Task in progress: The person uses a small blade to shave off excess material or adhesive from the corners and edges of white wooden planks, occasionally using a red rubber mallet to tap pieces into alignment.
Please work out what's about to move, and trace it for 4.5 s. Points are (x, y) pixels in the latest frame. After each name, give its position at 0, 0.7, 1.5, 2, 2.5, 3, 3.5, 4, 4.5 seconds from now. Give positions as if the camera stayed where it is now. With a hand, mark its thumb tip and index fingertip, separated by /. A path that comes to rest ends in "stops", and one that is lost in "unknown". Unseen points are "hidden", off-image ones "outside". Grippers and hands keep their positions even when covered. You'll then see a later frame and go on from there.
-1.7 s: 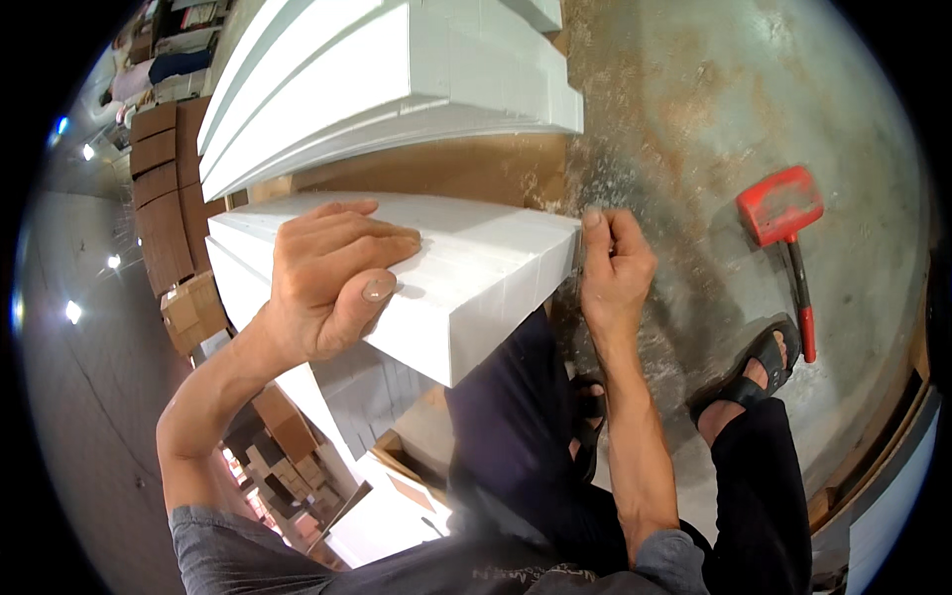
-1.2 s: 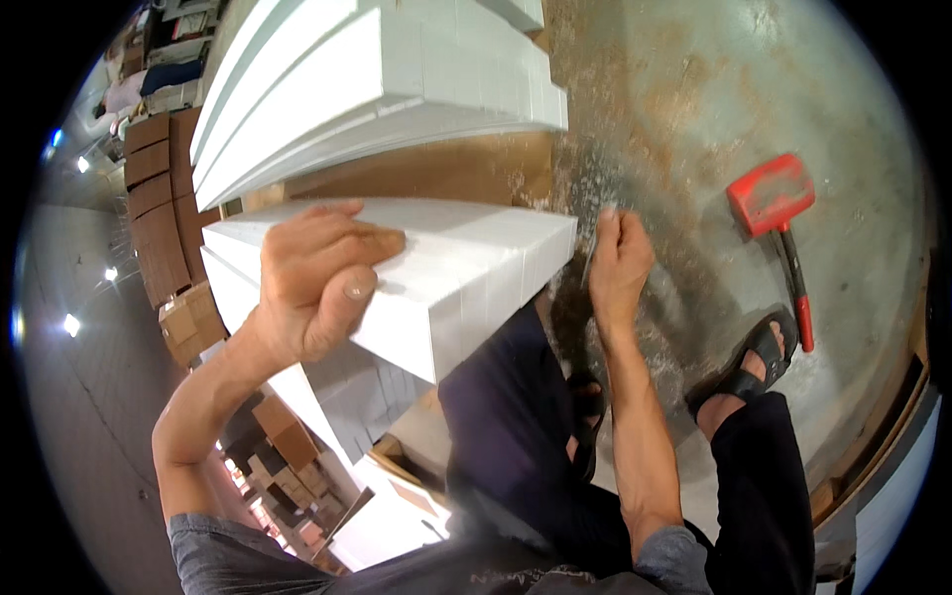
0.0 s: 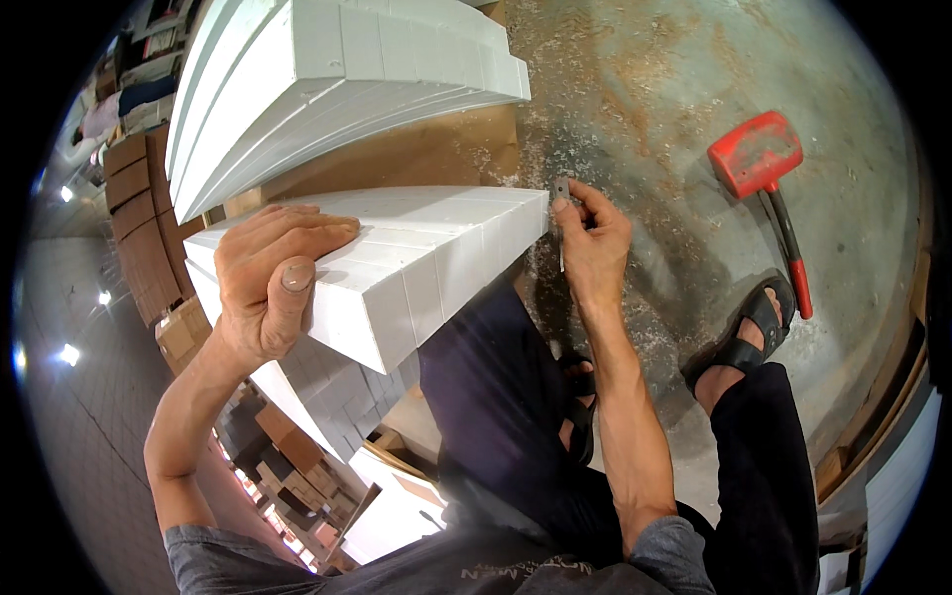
small metal blade: (562, 220) (550, 226) (528, 238) (523, 234) (524, 231) (533, 230) (545, 234) (536, 231) (522, 227)
right hand: (561, 205)/(568, 186) (547, 208)/(551, 190) (531, 225)/(535, 200) (523, 229)/(526, 200) (527, 228)/(530, 203) (531, 217)/(532, 194) (552, 222)/(556, 200) (536, 220)/(538, 199) (532, 222)/(529, 201)

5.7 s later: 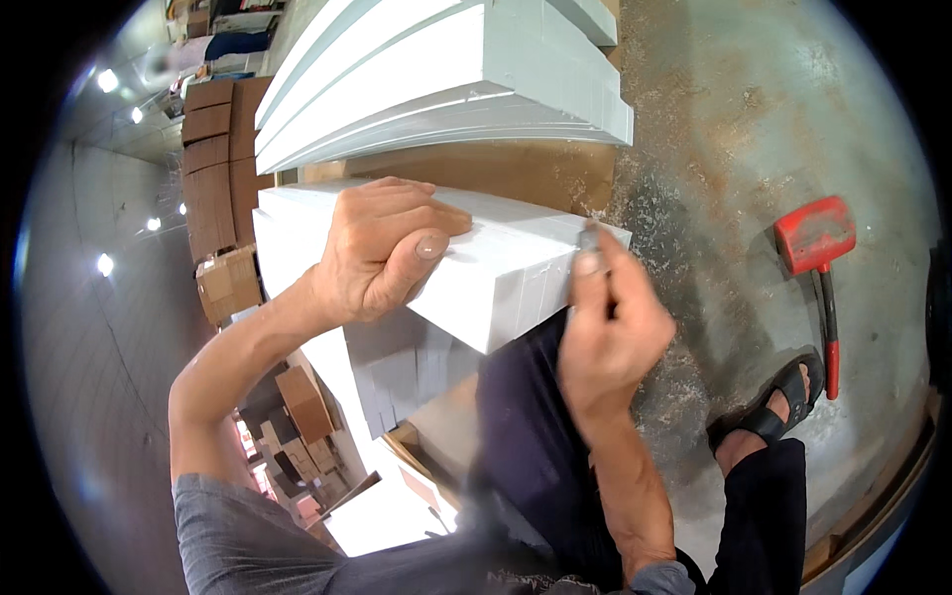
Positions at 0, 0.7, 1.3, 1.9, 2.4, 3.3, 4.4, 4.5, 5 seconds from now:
small metal blade: (586, 247) (522, 283) (582, 242) (545, 302) (671, 261) (634, 285) (613, 268) (624, 266) (624, 266)
right hand: (585, 269)/(590, 236) (528, 289)/(541, 260) (592, 250)/(597, 234) (523, 254)/(514, 249) (657, 233)/(656, 223) (643, 243)/(642, 243) (629, 241)/(626, 244) (636, 238)/(635, 242) (638, 242)/(638, 238)

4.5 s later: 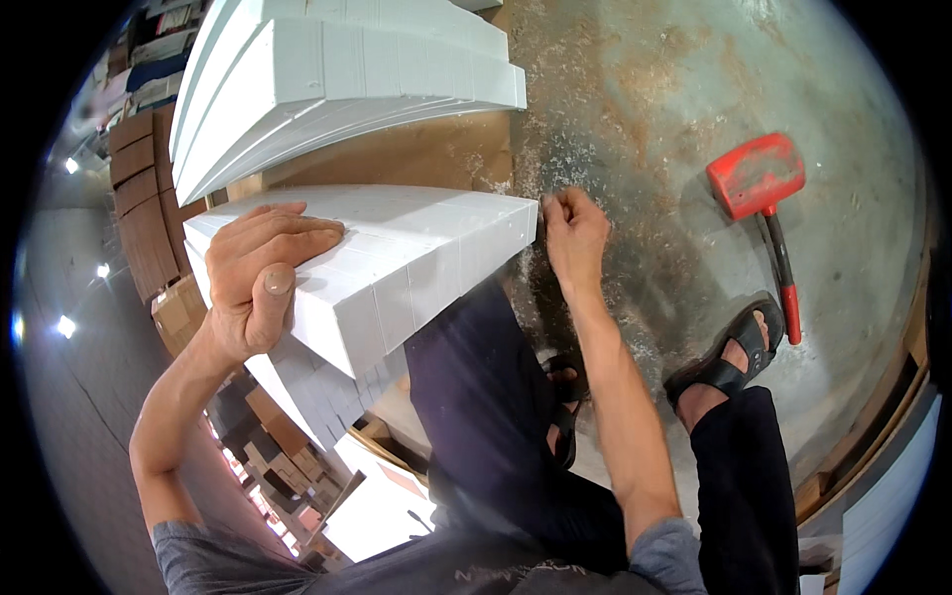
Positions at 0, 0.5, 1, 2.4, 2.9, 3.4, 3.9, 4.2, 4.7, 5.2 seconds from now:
small metal blade: (543, 231) (537, 233) (530, 260) (383, 264) (391, 288) (558, 201) (570, 190) (545, 190) (585, 186) (635, 248)
left hand: (283, 270)/(325, 243) (290, 263)/(325, 245) (289, 271)/(331, 245) (303, 263)/(327, 250) (298, 261)/(330, 247) (301, 262)/(333, 245) (297, 266)/(330, 246) (283, 269)/(326, 243) (286, 270)/(326, 243) (298, 263)/(331, 248)
right hand: (552, 199)/(553, 203) (548, 206)/(549, 201) (539, 218)/(539, 209) (392, 270)/(404, 258) (371, 259)/(386, 253) (550, 196)/(556, 198) (557, 194)/(565, 194) (548, 192)/(549, 191) (587, 195)/(592, 195) (574, 167)/(582, 165)

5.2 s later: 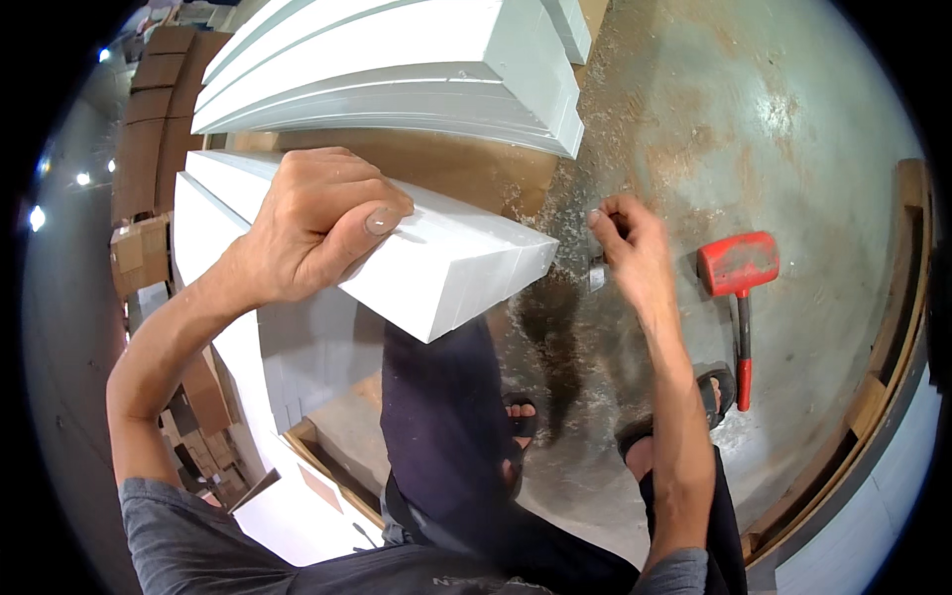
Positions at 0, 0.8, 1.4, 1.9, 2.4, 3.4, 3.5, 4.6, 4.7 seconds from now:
small metal blade: (598, 275) (598, 275) (598, 275) (598, 275) (598, 275) (598, 275) (598, 275) (554, 293) (553, 278)
left hand: (380, 212)/(391, 216) (375, 207)/(366, 212) (340, 187)/(354, 189) (327, 182)/(351, 178) (335, 168)/(363, 161) (225, 280)/(220, 241) (230, 301)/(222, 262) (549, 320)/(558, 328) (548, 307)/(564, 323)
right hand: (597, 221)/(602, 221) (507, 365)/(456, 218) (554, 264)/(542, 223) (524, 275)/(515, 233) (528, 243)/(511, 227) (612, 248)/(611, 241) (620, 255)/(621, 247) (568, 272)/(568, 283) (565, 256)/(566, 273)

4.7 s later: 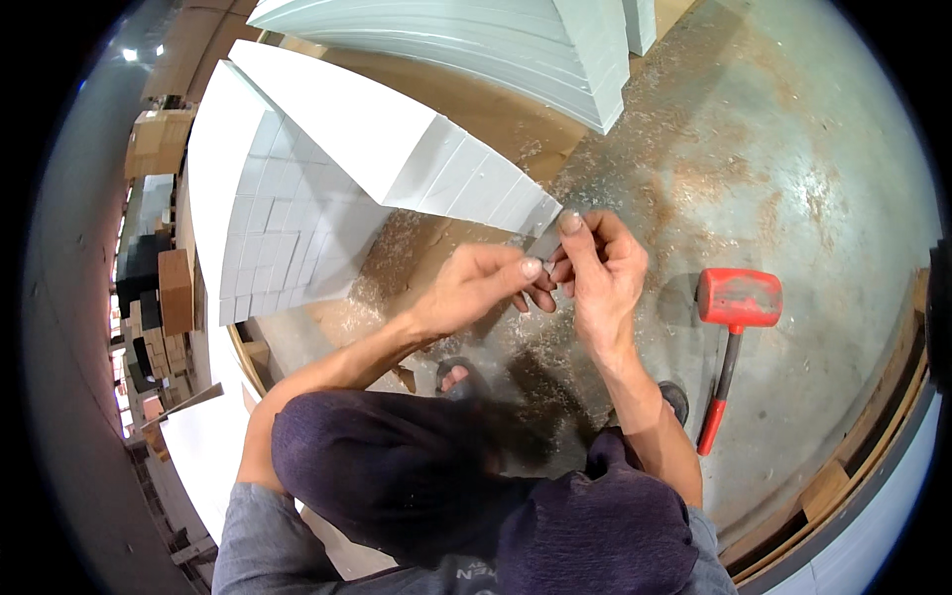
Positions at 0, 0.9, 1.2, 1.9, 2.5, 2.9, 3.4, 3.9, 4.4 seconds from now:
small metal blade: (549, 242) (544, 214) (544, 215) (538, 206) (541, 208) (553, 220) (544, 255) (546, 269) (555, 260)
left hand: (535, 265)/(547, 292) (529, 233)/(552, 276) (527, 232)/(548, 277) (526, 229)/(549, 274) (526, 240)/(552, 284) (537, 243)/(558, 283) (534, 268)/(537, 301) (530, 284)/(527, 315) (535, 281)/(535, 316)
right hand: (568, 217)/(564, 239) (563, 184)/(567, 218) (564, 182)/(565, 213) (562, 173)/(567, 214) (559, 183)/(560, 216) (574, 197)/(570, 225) (559, 230)/(571, 210) (545, 190)/(533, 181) (549, 203)/(545, 176)

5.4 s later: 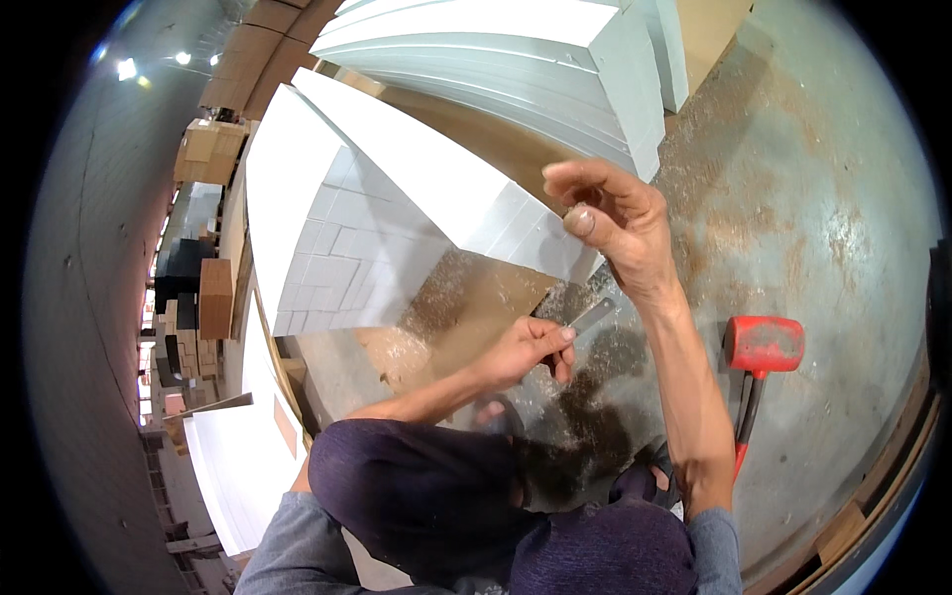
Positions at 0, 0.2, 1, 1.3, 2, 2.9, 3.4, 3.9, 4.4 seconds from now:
small metal blade: (589, 317) (590, 320) (583, 335) (589, 325) (594, 315) (571, 314) (534, 280) (497, 265) (500, 265)
left hand: (572, 333)/(571, 362) (578, 334)/(577, 363) (567, 345)/(559, 370) (573, 339)/(567, 365) (572, 334)/(573, 361) (535, 339)/(545, 363) (357, 239)/(389, 216) (502, 131)/(509, 125) (489, 126)/(468, 157)
right hand: (559, 220)/(552, 184) (530, 216)/(527, 164) (595, 260)/(590, 240) (618, 240)/(605, 243) (625, 300)/(627, 267) (583, 303)/(578, 340) (569, 237)/(561, 306) (525, 215)/(524, 284) (527, 224)/(525, 284)

